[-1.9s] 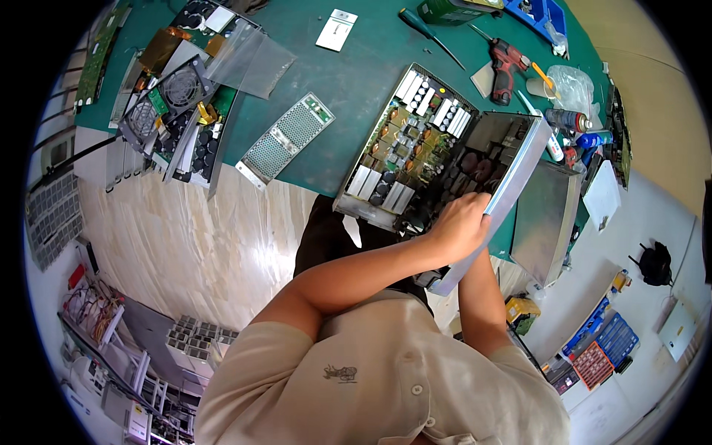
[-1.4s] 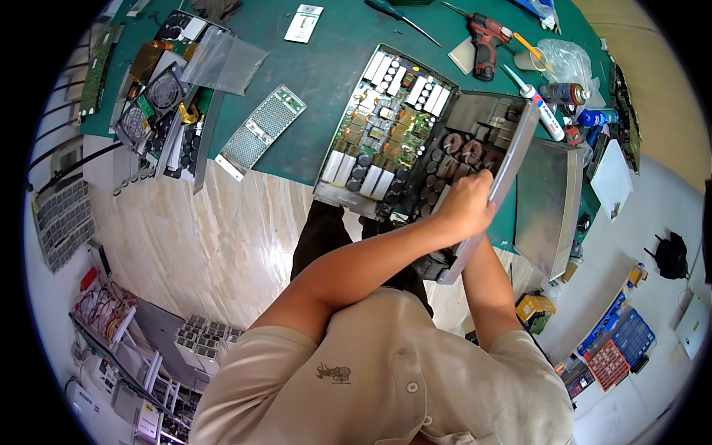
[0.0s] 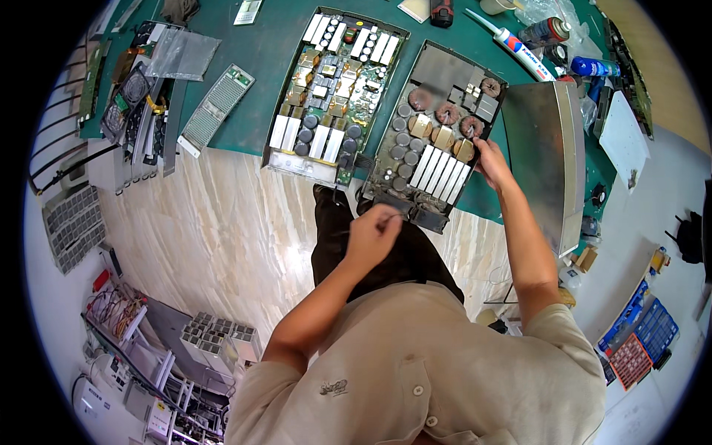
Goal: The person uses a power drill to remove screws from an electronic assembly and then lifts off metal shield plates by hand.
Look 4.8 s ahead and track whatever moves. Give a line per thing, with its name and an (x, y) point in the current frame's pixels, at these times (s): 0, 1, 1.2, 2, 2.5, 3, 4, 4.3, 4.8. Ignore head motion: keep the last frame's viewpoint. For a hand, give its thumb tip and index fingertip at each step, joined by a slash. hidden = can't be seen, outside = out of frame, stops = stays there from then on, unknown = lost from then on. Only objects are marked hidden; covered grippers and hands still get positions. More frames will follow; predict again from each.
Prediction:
left hand: (398, 217)/(397, 216) (368, 208)/(372, 209) (352, 209)/(355, 208) (350, 163)/(360, 143) (350, 161)/(356, 151) (360, 163)/(352, 162) (364, 154)/(351, 161) stops
right hand: (474, 139)/(470, 140) (479, 139)/(474, 148) (479, 166)/(488, 162) (479, 167)/(496, 163) stops

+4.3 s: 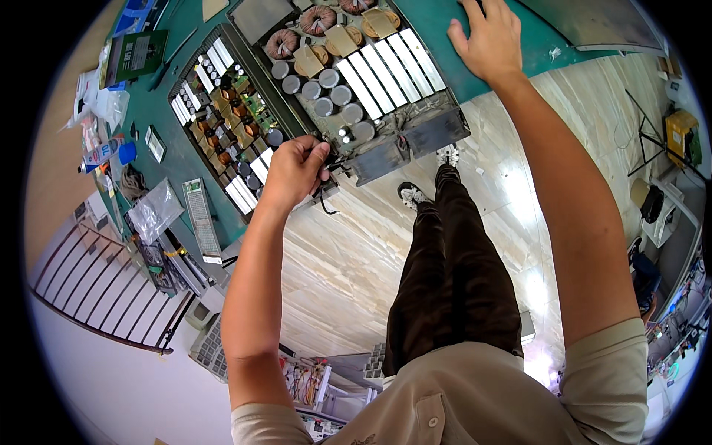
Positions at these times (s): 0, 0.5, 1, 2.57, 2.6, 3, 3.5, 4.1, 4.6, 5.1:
left hand: (327, 143)/(325, 161) (324, 140)/(320, 159) (332, 140)/(325, 153) (330, 149)/(319, 164) (330, 150)/(319, 164) (328, 155)/(325, 166) (312, 191)/(305, 172) (300, 265)/(299, 257) (297, 255)/(298, 248) (291, 225)/(292, 230)
right hand: (456, 25)/(467, 1) (455, 25)/outside (362, 81)/outside (356, 87)/(390, 6) (356, 87)/(389, 6) (357, 87)/(390, 7) (366, 85)/(395, 6) (372, 81)/(396, 10) (353, 131)/(355, 113) (327, 185)/(334, 168)

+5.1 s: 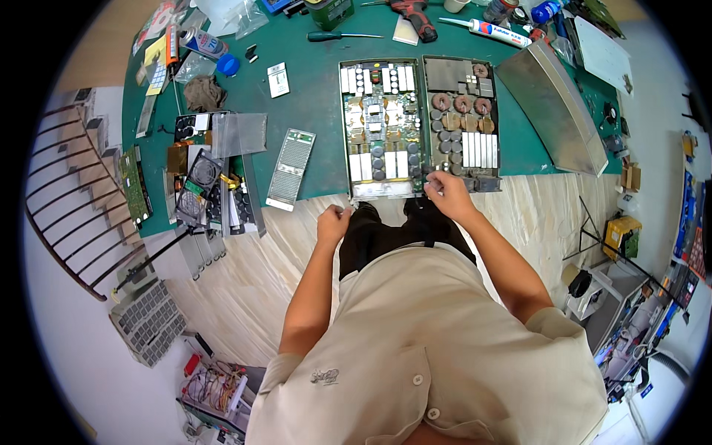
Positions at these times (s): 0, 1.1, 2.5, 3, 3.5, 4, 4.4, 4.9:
metal power supply half with green circuit board: (382, 127) (373, 130) (355, 125) stops
red and black power drill: (413, 13) (413, 13) (410, 7) (404, 2) outside (396, 208) (419, 225) (425, 210)
left hand: (348, 208)/(341, 214) (347, 193)/(343, 196) (320, 278)/(322, 288) (321, 275)/(321, 285) (294, 231)/(297, 232) (274, 222)/(278, 224) (283, 222)/(287, 224) (279, 228)/(282, 230)
right hand: (427, 188)/(430, 180) (413, 186)/(404, 186) (417, 36)/(433, 24) (410, 9)/(409, 15) (445, 36)/(459, 19) (405, 210)/(413, 193) (415, 223)/(422, 219) (417, 212)/(424, 215)

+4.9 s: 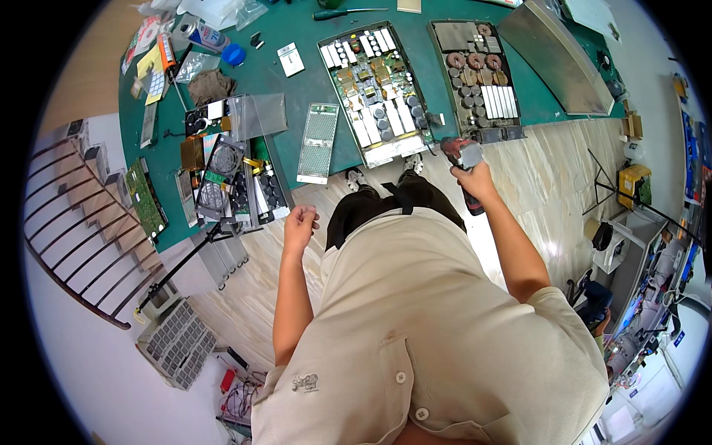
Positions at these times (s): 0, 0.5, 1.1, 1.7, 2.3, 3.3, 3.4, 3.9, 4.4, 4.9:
red and black power drill: (465, 160) (466, 162) (465, 160) (459, 153) (461, 149) (453, 141) (455, 143) stops
clear plastic bag: (258, 116) (258, 116) (258, 116) (258, 116) (258, 116) (260, 119) (265, 129) (306, 152) (355, 169) (354, 161)
left hand: (313, 208)/(315, 210) (311, 210)/(314, 211) (309, 209)/(312, 211) (313, 203)/(314, 205) (258, 153)/(259, 151) (257, 125)/(244, 114) (260, 138)/(243, 119) (294, 171)/(289, 163) (349, 175)/(343, 181) (351, 170)/(346, 159)
right hand: (452, 169)/(458, 172) (454, 172)/(459, 171) (454, 172)/(461, 168) (455, 168)/(458, 151) (469, 164)/(471, 146) (450, 160)/(454, 145) (456, 162)/(458, 147) (455, 161)/(459, 145) (457, 158)/(461, 147) (452, 161)/(455, 147)

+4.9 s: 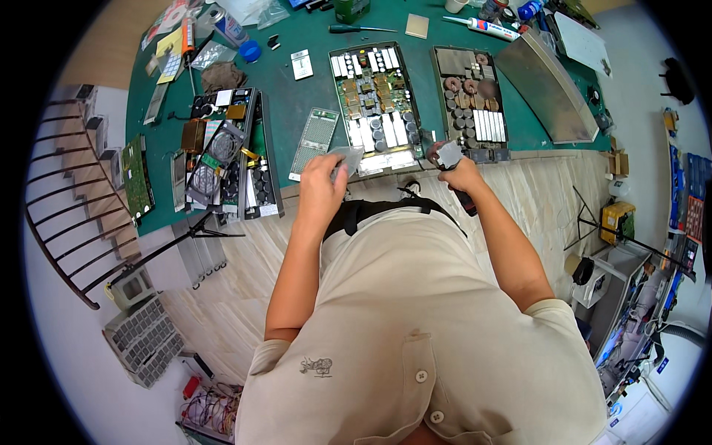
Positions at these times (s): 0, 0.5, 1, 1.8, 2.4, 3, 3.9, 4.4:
red and black power drill: (448, 159) (459, 161) (458, 177) (456, 176) (423, 157) (415, 156) (422, 148) (422, 149)
clear plastic bag: (347, 160) (352, 162) (379, 159) (339, 191) (316, 201) (312, 204) (306, 200) (305, 200)
left hand: (344, 167)/(340, 156) (347, 167)/(342, 156) (374, 165)/(371, 151) (334, 201)/(332, 191) (310, 211)/(305, 200) (308, 215)/(302, 203) (301, 210)/(294, 199) (301, 209)/(295, 198)
right hand: (439, 177)/(443, 166) (447, 177)/(449, 164) (444, 205)/(438, 182) (446, 193)/(450, 179) (417, 176)/(423, 171) (415, 171)/(419, 158) (420, 167)/(424, 159) (419, 167)/(425, 164)

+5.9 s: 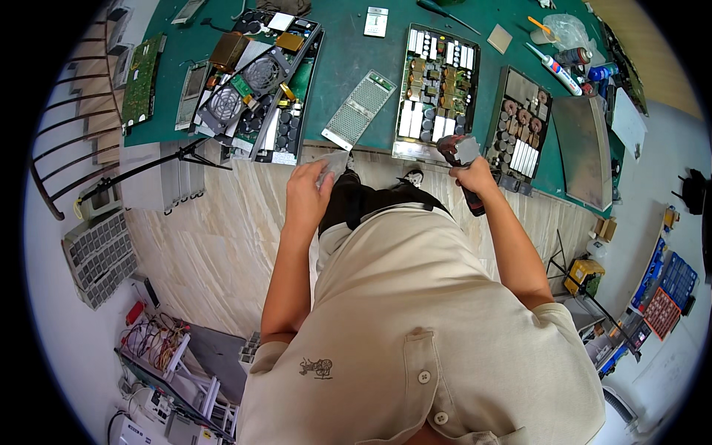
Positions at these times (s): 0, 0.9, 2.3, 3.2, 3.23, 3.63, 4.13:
red and black power drill: (461, 156) (456, 152) (483, 198) (432, 150) (432, 150) (429, 147) (424, 148)
clear plastic bag: (335, 165) (350, 162) (392, 163) (338, 178) stops
left hand: (330, 174)/(326, 159) (342, 171)/(341, 156) (386, 170)/(386, 154) (331, 186)/(330, 174) (330, 186)/(329, 174) stops
right hand: (450, 171)/(456, 169) (445, 167)/(451, 159) (466, 223)/(464, 203) (424, 169)/(428, 157) (423, 169)/(428, 157) (420, 165)/(426, 156) (419, 165)/(423, 154)

